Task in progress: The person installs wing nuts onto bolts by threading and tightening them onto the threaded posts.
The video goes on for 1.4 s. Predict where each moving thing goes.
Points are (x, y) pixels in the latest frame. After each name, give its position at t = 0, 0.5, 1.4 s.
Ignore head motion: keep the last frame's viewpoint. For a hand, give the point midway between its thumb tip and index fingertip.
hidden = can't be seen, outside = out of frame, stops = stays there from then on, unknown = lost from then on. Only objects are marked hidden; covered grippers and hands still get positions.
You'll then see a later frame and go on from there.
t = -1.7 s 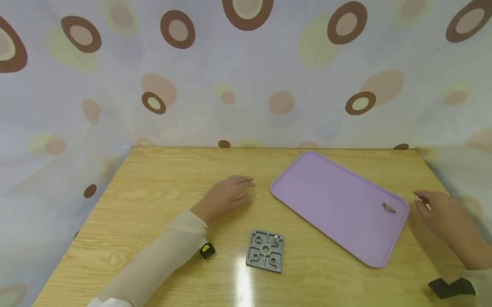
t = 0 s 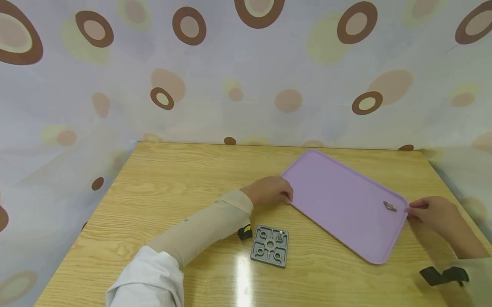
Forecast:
lilac plastic tray: (341, 204) (331, 199) (314, 192)
left hand: (294, 200) (286, 200) (273, 200)
right hand: (406, 206) (394, 200) (371, 186)

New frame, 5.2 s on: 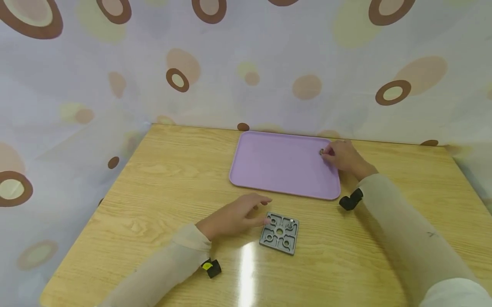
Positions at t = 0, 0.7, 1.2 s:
left hand: (275, 208) (280, 227) (279, 227)

